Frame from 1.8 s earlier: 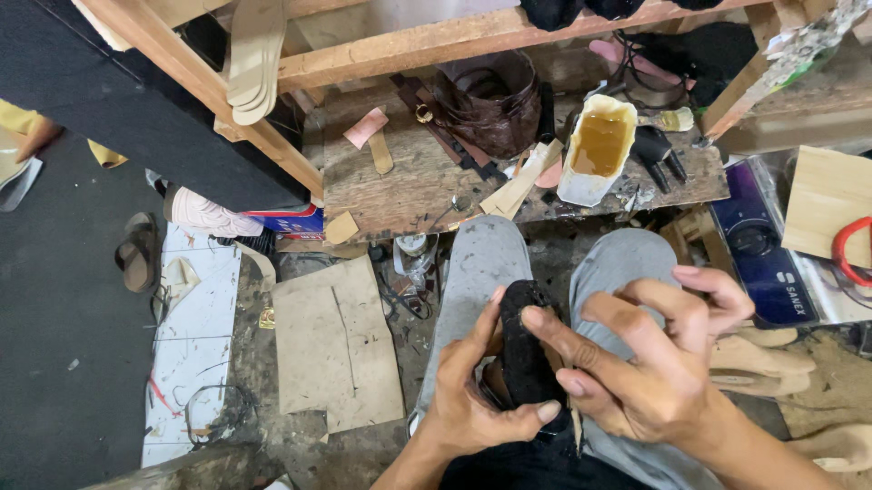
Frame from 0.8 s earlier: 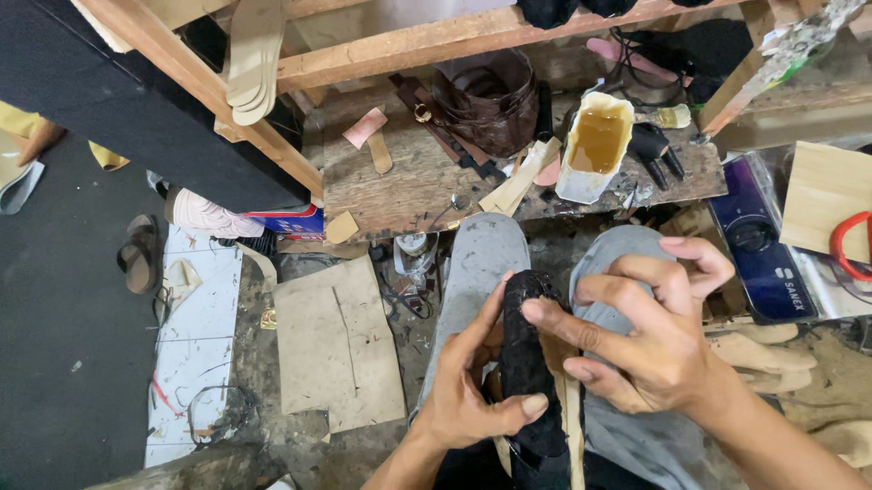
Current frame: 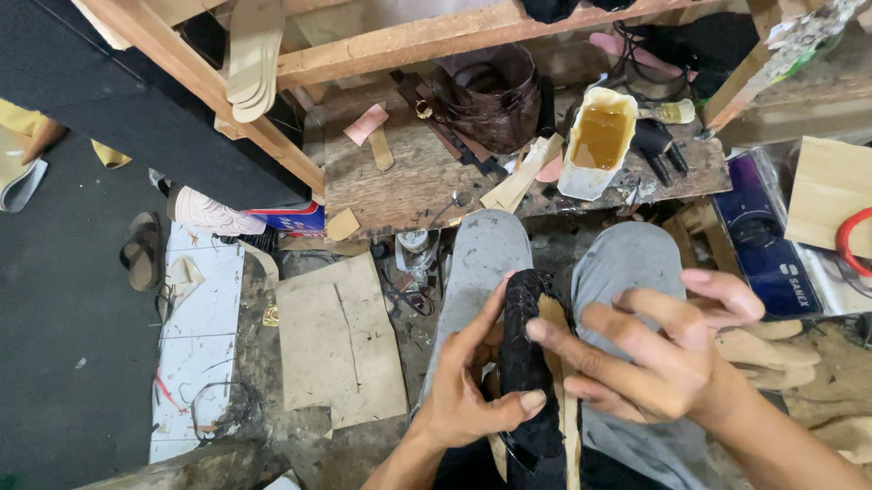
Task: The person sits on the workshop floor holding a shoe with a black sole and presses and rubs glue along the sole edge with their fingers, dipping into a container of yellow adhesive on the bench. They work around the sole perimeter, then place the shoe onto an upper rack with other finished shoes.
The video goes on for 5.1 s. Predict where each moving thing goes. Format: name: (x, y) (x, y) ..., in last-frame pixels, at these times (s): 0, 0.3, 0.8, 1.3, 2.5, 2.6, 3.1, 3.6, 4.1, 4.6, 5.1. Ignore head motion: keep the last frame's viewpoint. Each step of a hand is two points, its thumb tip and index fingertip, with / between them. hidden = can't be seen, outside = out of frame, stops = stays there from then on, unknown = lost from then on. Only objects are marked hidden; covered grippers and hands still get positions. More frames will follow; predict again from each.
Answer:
black shoe with tan insole board: (537, 384) (538, 386) (540, 387) (538, 383) (511, 394) (498, 372) (474, 353) (519, 355) (527, 368) (533, 375) (532, 375)
left hand: (539, 400)/(510, 277) (540, 399)/(510, 279) (541, 407)/(520, 287) (535, 413)/(516, 289) (467, 395)/(511, 298) (452, 353)/(499, 274) (430, 324)/(458, 305) (500, 362)/(487, 291) (506, 382)/(497, 303) (512, 392)/(507, 308) (500, 383)/(507, 305)
right hand: (562, 375)/(545, 326) (573, 367)/(554, 320) (586, 366)/(557, 323) (602, 346)/(568, 303) (804, 417)/(779, 275) (742, 298)/(763, 197) (564, 176)/(580, 150) (621, 331)/(554, 276) (642, 413)/(556, 319) (607, 391)/(565, 310) (594, 393)/(558, 324)

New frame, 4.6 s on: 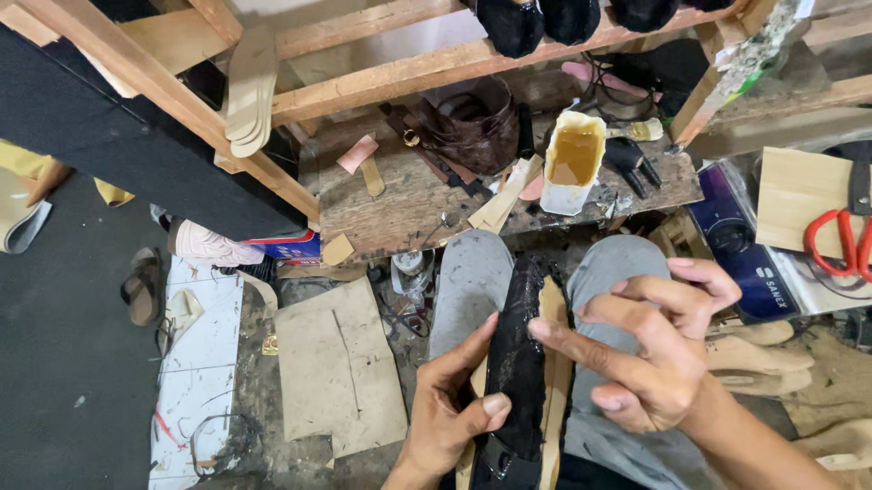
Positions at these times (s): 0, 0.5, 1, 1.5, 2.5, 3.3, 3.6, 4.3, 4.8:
black shoe with tan insole board: (523, 384) (521, 383) (517, 384) (513, 386) (513, 386) (512, 383) (480, 361) (497, 358) (501, 368)
left hand: (503, 401)/(496, 320) (489, 392)/(495, 317) (485, 381)/(495, 312) (484, 379)/(493, 312) (489, 385)/(496, 317) (482, 376)/(494, 315) (436, 337)/(497, 324) (462, 364)/(471, 305) (476, 384)/(477, 311)
right hand: (585, 390)/(544, 317) (575, 394)/(539, 331) (566, 401)/(532, 340) (558, 392)/(530, 345) (566, 368)/(531, 330) (550, 374)/(522, 333) (592, 209)/(576, 194) (580, 252)/(555, 243) (547, 387)/(520, 308)

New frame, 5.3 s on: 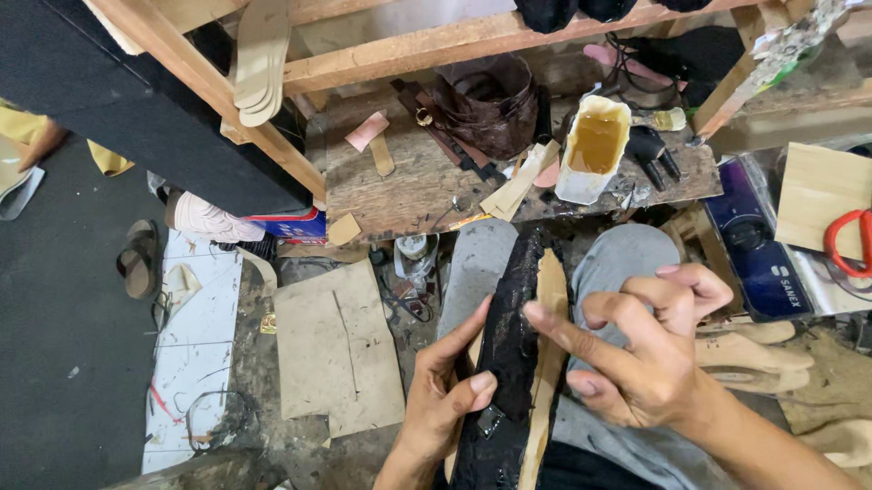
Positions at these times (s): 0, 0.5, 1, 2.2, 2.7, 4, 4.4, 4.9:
left hand: (490, 378)/(490, 303) (489, 375)/(494, 303) (482, 363)/(496, 298) (472, 348)/(492, 297) (477, 348)/(494, 296) (487, 367)/(493, 303) (488, 372)/(484, 304) (506, 372)/(481, 301)
right hand: (565, 365)/(536, 302) (568, 355)/(544, 298) (566, 362)/(541, 313) (551, 388)/(528, 341) (556, 395)/(528, 360) (558, 345)/(542, 306) (566, 346)/(544, 309) (572, 334)/(549, 297)

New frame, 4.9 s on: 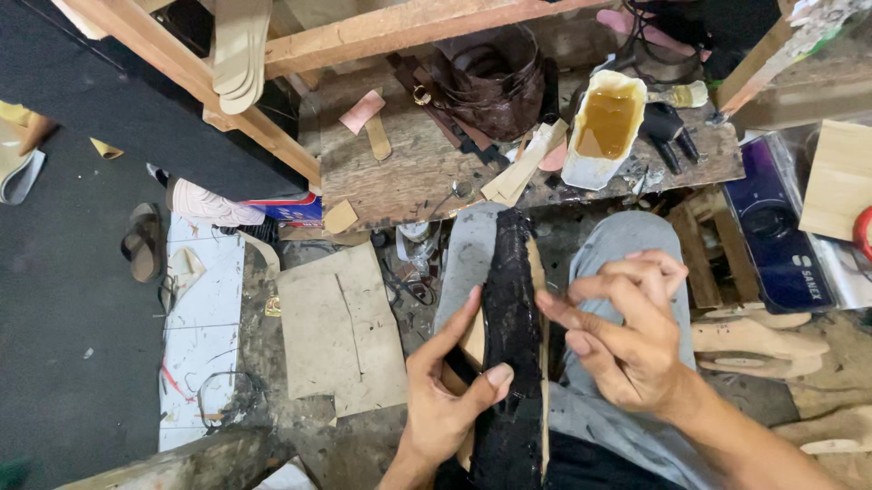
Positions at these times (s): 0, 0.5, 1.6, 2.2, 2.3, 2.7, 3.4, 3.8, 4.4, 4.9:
black shoe with tan insole board: (510, 354) (508, 346) (508, 355) (499, 336) (493, 329) (499, 327) (525, 321) (530, 329) stops
left hand: (505, 373)/(480, 296) (513, 364)/(468, 292) (479, 337)/(484, 280) (459, 314)/(481, 287) (441, 320)/(472, 290) (456, 318)/(485, 279) (484, 323)/(493, 267) (491, 331)/(499, 271) stops
right hand: (573, 338)/(550, 298) (579, 326)/(547, 285) (557, 403)/(528, 359) (581, 324)/(555, 291) (609, 188)/(596, 163) (580, 152)/(602, 139) (588, 403)/(533, 332) (574, 389)/(542, 330) (567, 417)/(538, 370) (557, 404)/(535, 361)

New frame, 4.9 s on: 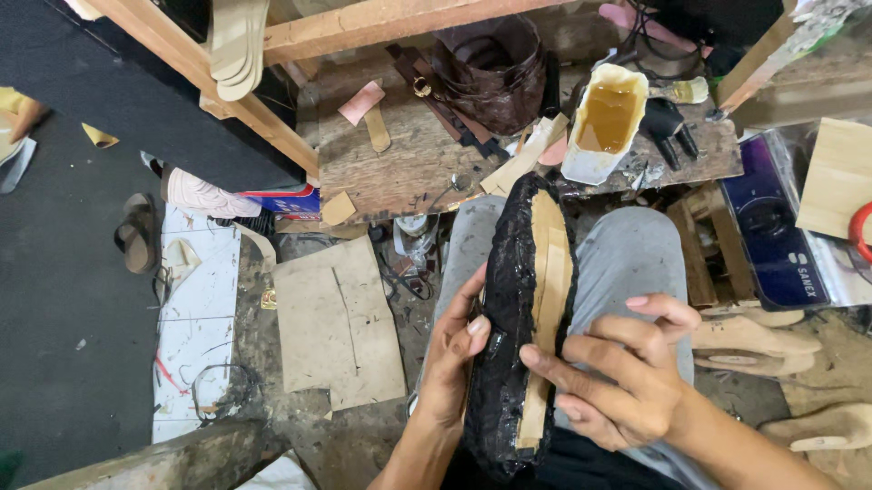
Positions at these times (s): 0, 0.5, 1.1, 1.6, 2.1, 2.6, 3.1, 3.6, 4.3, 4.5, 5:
black shoe with tan insole board: (522, 323) (529, 345) (532, 345) (506, 299) (481, 311) (477, 307) (517, 290) (519, 293) (515, 290) (521, 290) (525, 290)
left hand: (484, 325)/(495, 266) (490, 356)/(510, 284) (491, 361)/(512, 289) (520, 336)/(470, 267) (431, 318)/(454, 283) (426, 318)/(484, 308) (482, 312)/(487, 253) (488, 321)/(486, 256) (484, 317)/(483, 256) (489, 317)/(487, 256) (490, 314)/(493, 254)
right hand: (555, 396)/(533, 353) (567, 364)/(545, 318) (597, 302)/(572, 264) (672, 276)/(629, 252) (623, 193)/(633, 147) (582, 153)/(607, 141) (600, 365)/(540, 306) (553, 370)/(535, 312) (543, 370)/(537, 331) (552, 375)/(538, 331) (558, 396)/(538, 355)

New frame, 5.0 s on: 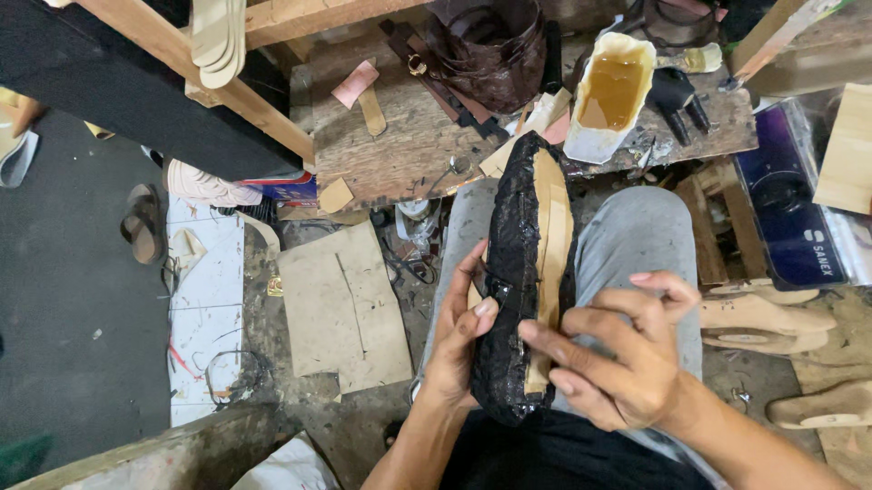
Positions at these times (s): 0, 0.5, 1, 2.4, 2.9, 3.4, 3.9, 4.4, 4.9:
black shoe with tan insole board: (525, 278) (525, 277) (539, 269) (535, 237) (543, 273) (547, 275) (545, 279) (547, 284) (539, 289)
left hand: (488, 303)/(493, 240) (486, 307)/(494, 239) (511, 296)/(503, 236) (496, 263)/(503, 219) (505, 293)/(510, 231) (517, 295)/(511, 237) (514, 298)/(512, 237) (514, 308)/(516, 242) (510, 308)/(511, 246)
right hand: (558, 384)/(537, 344) (554, 386)/(533, 348) (584, 346)/(564, 326) unknown

